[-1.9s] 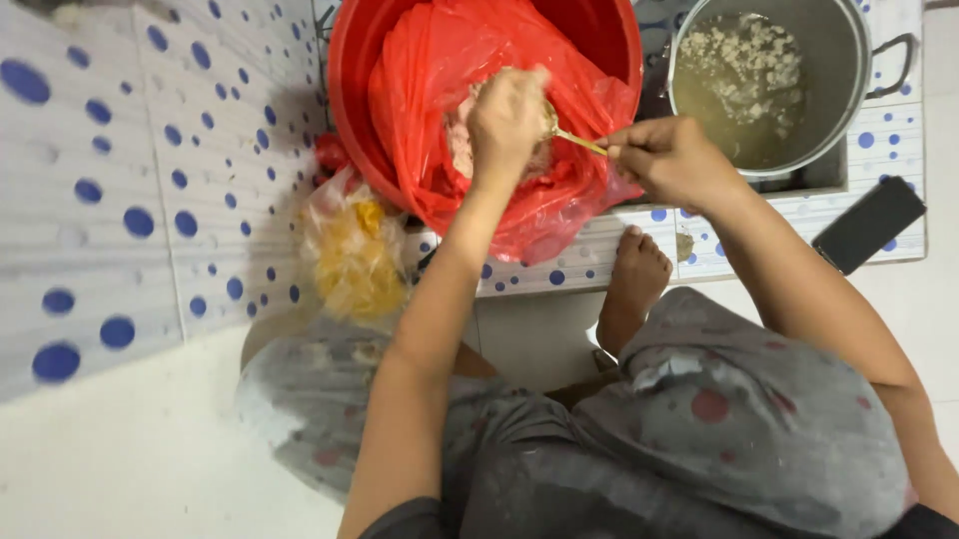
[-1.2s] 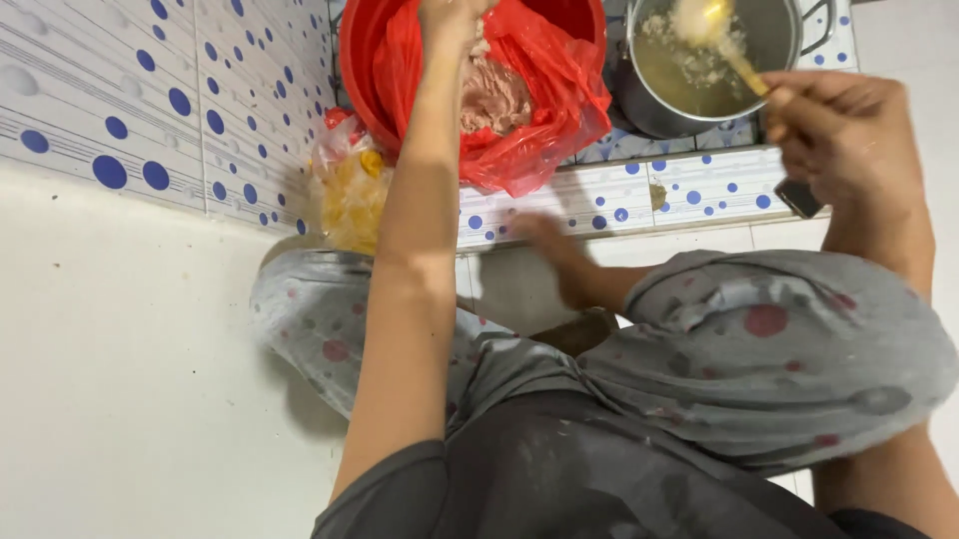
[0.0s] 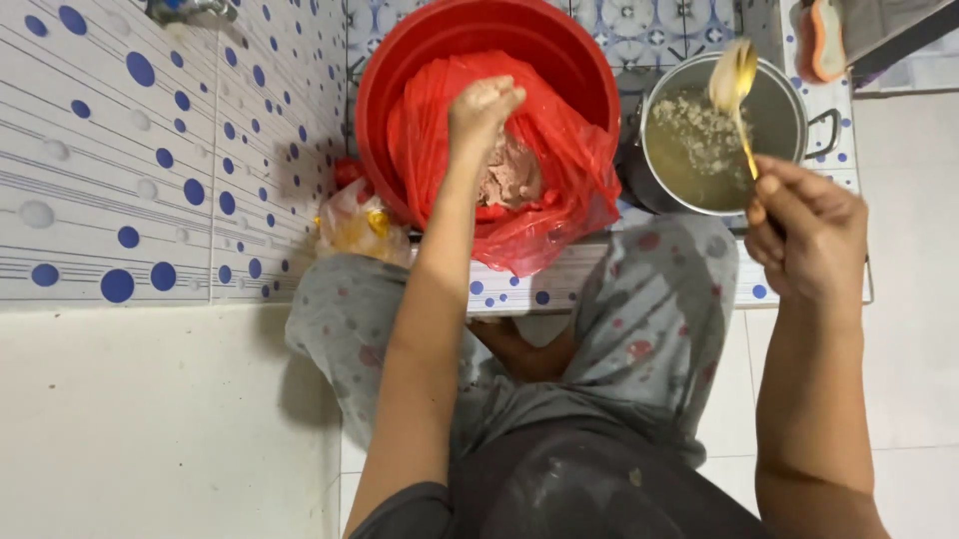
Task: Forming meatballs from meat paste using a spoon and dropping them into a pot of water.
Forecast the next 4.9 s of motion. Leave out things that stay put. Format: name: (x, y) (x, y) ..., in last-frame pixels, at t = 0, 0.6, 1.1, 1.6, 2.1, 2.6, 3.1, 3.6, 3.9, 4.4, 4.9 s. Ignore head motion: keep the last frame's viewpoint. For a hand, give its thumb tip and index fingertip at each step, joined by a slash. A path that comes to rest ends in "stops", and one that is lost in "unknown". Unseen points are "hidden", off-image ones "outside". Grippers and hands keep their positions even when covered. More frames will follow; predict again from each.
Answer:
gold spoon: (739, 112) (645, 134) (583, 62) (537, 73) (587, 122) (565, 143) (545, 164) (556, 128) (583, 133) (592, 128) (592, 123)
handful of pink meat paste: (494, 96) (515, 100) (511, 98) (498, 121) (493, 136) (502, 131) (510, 116) (482, 137) (490, 135) (498, 123) (496, 117)
pale pink meatball: hidden hidden hidden (503, 108) (565, 104) hidden hidden hidden hidden hidden hidden
left hand: (512, 92)/(508, 84) (544, 105)/(535, 96) (523, 70)/(530, 95) (536, 109)/(527, 112) (507, 139)/(511, 143) (517, 134)/(515, 133) (534, 119)/(532, 89) (479, 104)/(477, 117) (521, 140)/(508, 134) (527, 125)/(515, 116) (520, 109)/(517, 109)
right hand: (769, 180)/(759, 158) (679, 179)/(671, 164) (612, 103)/(605, 90) (582, 110)/(561, 93) (621, 148)/(611, 143) (711, 149)/(704, 144) (573, 169)/(564, 171) (585, 149)/(575, 142) (613, 160)/(605, 153) (624, 156)/(616, 149) (622, 150)/(614, 144)

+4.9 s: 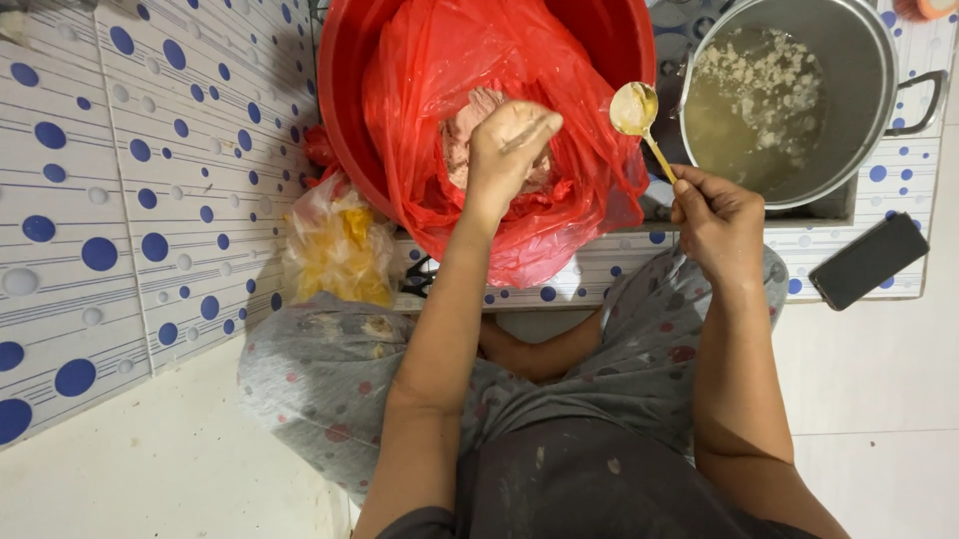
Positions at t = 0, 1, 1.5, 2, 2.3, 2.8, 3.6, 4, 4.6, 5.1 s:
gold spoon: (649, 138) (584, 122) (595, 175) (740, 142) (760, 124) (782, 125) (781, 112) (781, 111) (798, 121) (801, 123)
handful of pink meat paste: (518, 127) (520, 152) (511, 158) (508, 148) (487, 133) (491, 127) (492, 124) (493, 110) (494, 91) (511, 75)
pale pink meatball: hidden (527, 136) (565, 154) (715, 139) hidden hidden hidden hidden hidden hidden
left hand: (552, 119)/(548, 116) (572, 147)/(556, 143) (534, 166)/(533, 160) (510, 163)/(517, 165) (509, 136)/(488, 140) (495, 153)/(502, 153) (512, 168)/(502, 140) (497, 142)/(499, 84) (523, 93)/(511, 74) (504, 40)/(525, 63)
right hand: (686, 181)/(676, 168) (641, 170)/(619, 149) (647, 201)/(635, 203) (763, 163)/(756, 153) (782, 151)/(775, 136) (777, 176)/(772, 160) (777, 161)/(775, 146) (775, 163)/(770, 145) (786, 171)/(784, 153) (788, 166)/(786, 151)

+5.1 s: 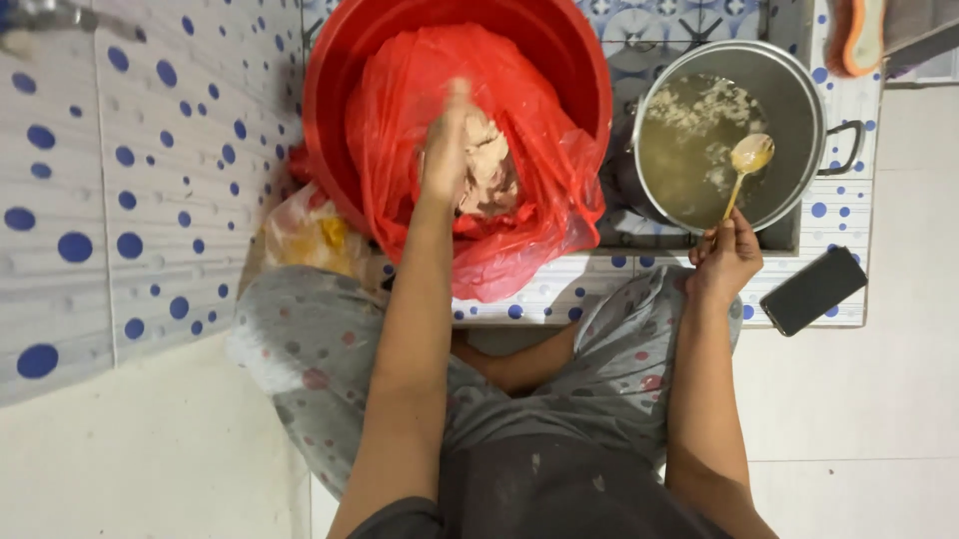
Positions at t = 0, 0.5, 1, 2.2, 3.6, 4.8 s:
gold spoon: (740, 180) (722, 177) (733, 176) (729, 161) (527, 145) (708, 167)
handful of pink meat paste: (468, 129) (469, 150) (464, 156) (481, 140) (486, 169) (455, 166)
pale pink meatball: hidden (472, 138) (467, 145) hidden (490, 159) hidden
left hand: (457, 100)/(483, 118) (503, 144)/(492, 144) (502, 153)/(484, 148) (516, 150)/(507, 120) (524, 174)/(509, 159) (473, 179)/(472, 171)
right hand: (730, 218)/(729, 204) (714, 219)/(711, 205) (722, 220)/(720, 205) (724, 211)/(720, 194) (577, 200)/(558, 176) (718, 202)/(714, 187)

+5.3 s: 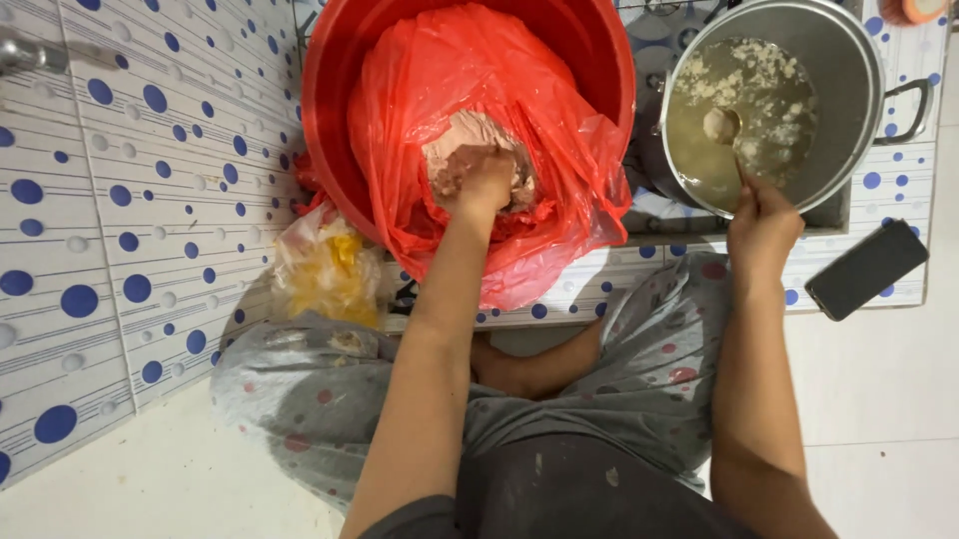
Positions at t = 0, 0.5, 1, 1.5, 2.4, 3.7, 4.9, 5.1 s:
gold spoon: (731, 145) (738, 153) (749, 153) (736, 147) (739, 151) (610, 114) (729, 149) (762, 104)
handful of pink meat paste: (489, 162) (478, 139) (464, 144) (472, 137) (483, 137) (493, 133) (493, 148) (490, 147)
left hand: (494, 185)/(501, 169) (492, 108)/(486, 139) (474, 122)/(464, 99) (471, 111)/(483, 114) (525, 140)/(508, 129) (535, 140)/(518, 126) (511, 159)/(510, 157) (519, 152)/(507, 156)
right hand: (750, 196)/(747, 171) (750, 200)/(744, 185) (751, 198)/(750, 185) (741, 192)/(743, 178) (744, 196)/(745, 181) (657, 179)/(642, 145) (757, 171)/(743, 158) (775, 145)/(766, 137)

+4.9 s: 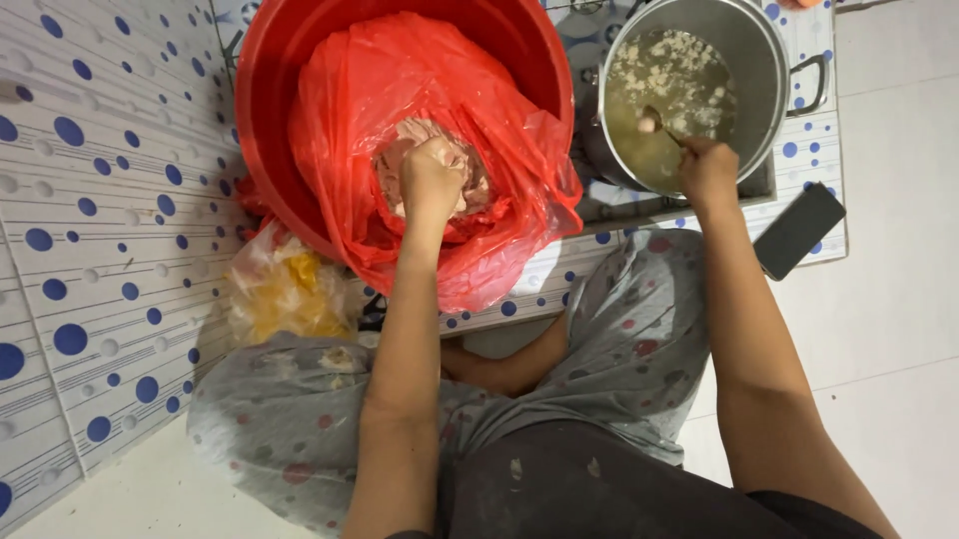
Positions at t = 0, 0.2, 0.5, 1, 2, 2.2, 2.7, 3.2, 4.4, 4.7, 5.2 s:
gold spoon: (665, 130) (688, 85) (531, 164) (487, 185) (589, 221) (615, 176) (604, 148) (626, 164) (500, 136) (470, 126) (494, 180)
handful of pink meat paste: (441, 154) (438, 153) (429, 145) (426, 144) (396, 128) (424, 91) (436, 86) (447, 137) (437, 144) (436, 162) (440, 170)
pale pink meatball: hidden hidden hidden hidden hidden hidden hidden hidden hidden (438, 145) (464, 165)
left hand: (460, 163)/(459, 161) (467, 155)/(456, 160) (442, 110)/(429, 133) (448, 129)/(437, 127) (452, 120)/(425, 132) (443, 63)/(440, 95) (477, 89)/(456, 89) (493, 138)/(477, 129) (486, 146)/(461, 130) (488, 155)/(468, 153) (462, 175)/(462, 158)
right hand: (693, 149)/(679, 138) (705, 122)/(696, 115) (577, 197)/(559, 183) (525, 206)/(504, 193) (628, 259)/(615, 243) (642, 219)/(631, 205) (626, 191)/(622, 175) (643, 216)/(639, 197) (562, 189)/(539, 167) (536, 177)/(508, 154) (544, 210)/(527, 198)

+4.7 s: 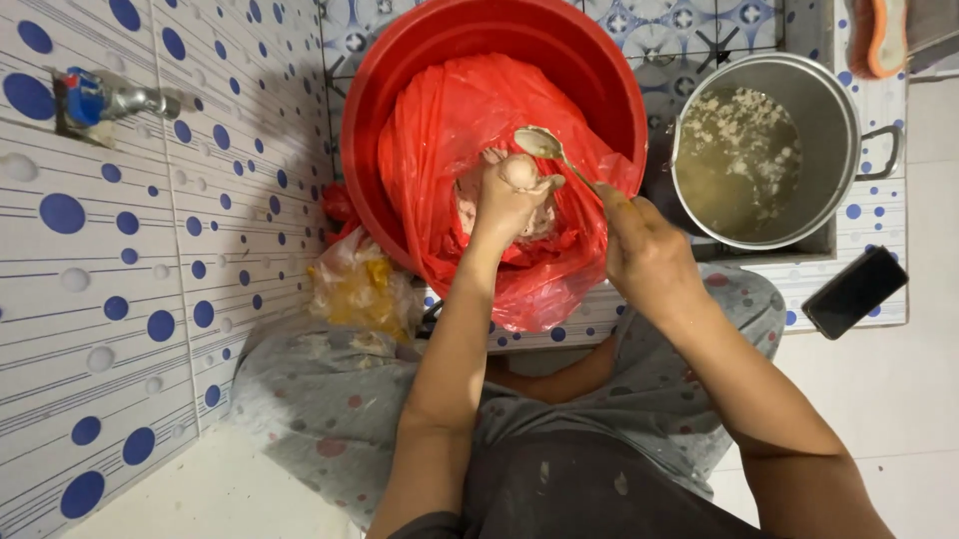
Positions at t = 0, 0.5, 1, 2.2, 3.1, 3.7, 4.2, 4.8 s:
gold spoon: (563, 159) (567, 208) (737, 163) (575, 225) (604, 219) (643, 198) (633, 197) (627, 188)
pale pink meatball: (518, 171) (537, 191) (717, 140) hidden hidden hidden hidden hidden
left hand: (562, 185)/(544, 181) (531, 200)/(533, 185) (530, 192)/(530, 170) (504, 144)/(512, 134) (550, 174)/(526, 168) (522, 173)/(514, 185) (543, 191)/(532, 174) (557, 190)/(546, 182)
right hand: (617, 210)/(594, 187) (611, 241)/(595, 228) (757, 199)/(750, 189) (622, 249)/(606, 241) (627, 250)/(621, 239) (660, 238)/(654, 225) (651, 237)/(644, 223) (651, 227)/(643, 214)

